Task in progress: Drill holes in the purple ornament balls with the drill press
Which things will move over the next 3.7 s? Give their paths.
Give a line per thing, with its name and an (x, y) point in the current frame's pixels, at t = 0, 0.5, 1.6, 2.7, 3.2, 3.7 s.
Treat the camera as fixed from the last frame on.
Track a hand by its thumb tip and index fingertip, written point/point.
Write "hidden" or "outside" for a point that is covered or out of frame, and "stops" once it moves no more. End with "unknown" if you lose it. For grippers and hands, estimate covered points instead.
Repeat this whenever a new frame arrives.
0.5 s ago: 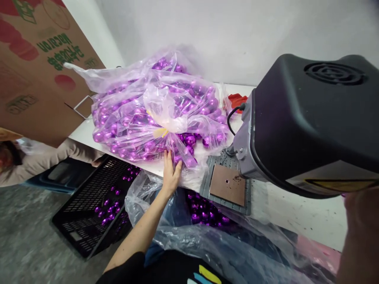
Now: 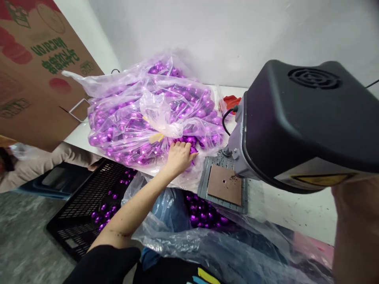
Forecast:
purple ornament ball: hidden (196, 164) (227, 180) stops
red-handled drill press lever: hidden outside outside outside (352, 220) (315, 228)
left hand: (196, 152)/(191, 149) (200, 168)/(197, 153) (230, 184)/(230, 173) (235, 190)/(233, 174) stops

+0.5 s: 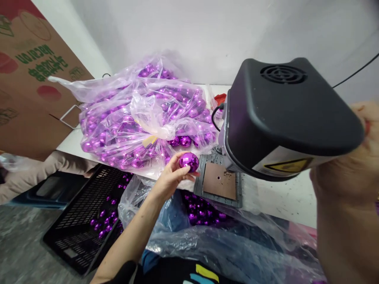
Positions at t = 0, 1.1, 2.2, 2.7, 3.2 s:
purple ornament ball: (189, 163) (221, 177) stops
red-handled drill press lever: (366, 127) (366, 127) (372, 186) (327, 204) (298, 215)
left hand: (192, 166)/(190, 152) (224, 181)/(224, 169) (229, 186)/(226, 170) stops
right hand: (332, 110)/(311, 123) (346, 106)/(313, 124) (300, 177)/(299, 172) unknown

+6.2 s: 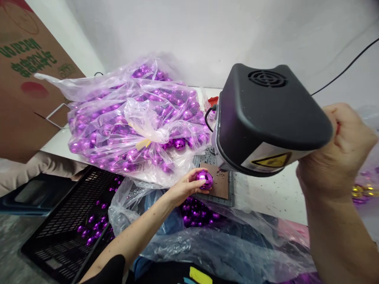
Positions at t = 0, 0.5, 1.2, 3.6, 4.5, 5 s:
purple ornament ball: (204, 180) (196, 176) (212, 174) (216, 176) (215, 177) (208, 188)
red-handled drill press lever: hidden (334, 127) (337, 128) (287, 212) (259, 198) (289, 171)
left hand: (207, 182)/(207, 172) (196, 170)/(200, 166) (216, 181)/(215, 167) (222, 185)/(219, 170) (222, 184)/(219, 170) (213, 197)/(213, 175)
right hand: (317, 109)/(298, 126) (315, 108)/(299, 127) (321, 107)/(298, 127) (260, 193)/(265, 192) (248, 189)/(250, 190) unknown

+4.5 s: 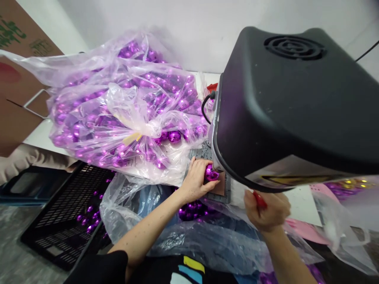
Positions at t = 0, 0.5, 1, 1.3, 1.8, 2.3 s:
purple ornament ball: (211, 173) (204, 186) hidden hidden hidden hidden
purple ornament ball: (174, 137) (174, 137) (173, 138) (177, 139) (197, 173) (211, 172)
red-handled drill press lever: (259, 200) (300, 174) (376, 125) (366, 124) (374, 124) hidden
left hand: (218, 180)/(216, 166) (209, 196)/(209, 172) (177, 149)/(179, 142) (179, 142)/(178, 134) (198, 172)/(199, 161) (216, 178)/(213, 165)

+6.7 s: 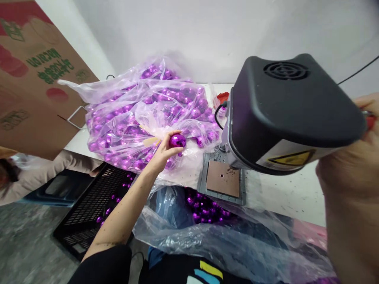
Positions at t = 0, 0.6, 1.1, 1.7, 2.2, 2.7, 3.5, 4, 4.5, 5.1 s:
purple ornament ball: (177, 142) (212, 172) (223, 173) (225, 175) (225, 175) (226, 175) (226, 175) hidden hidden hidden
red-handled drill press lever: hidden hidden (364, 121) (373, 132) (335, 179) (310, 210) (292, 208) (319, 174) (361, 123) (367, 121)
left hand: (183, 149)/(180, 133) (217, 171)/(216, 164) (229, 178)/(226, 166) (231, 182)/(229, 168) (231, 183)/(230, 167) (233, 184)/(230, 168) (230, 182)/(230, 168) (209, 217)/(213, 193) (180, 152)/(178, 149) (193, 165)/(190, 149)

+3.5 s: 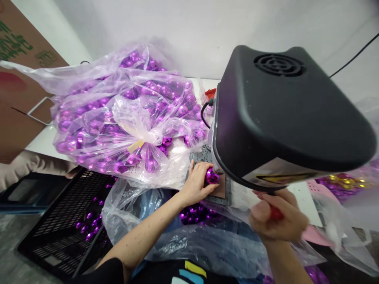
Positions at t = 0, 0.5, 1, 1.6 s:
red-handled drill press lever: (274, 211) (302, 180) (348, 128) (355, 127)
left hand: (216, 183)/(216, 169) (194, 221)/(199, 196) (166, 151)/(164, 149) (177, 168)/(175, 150)

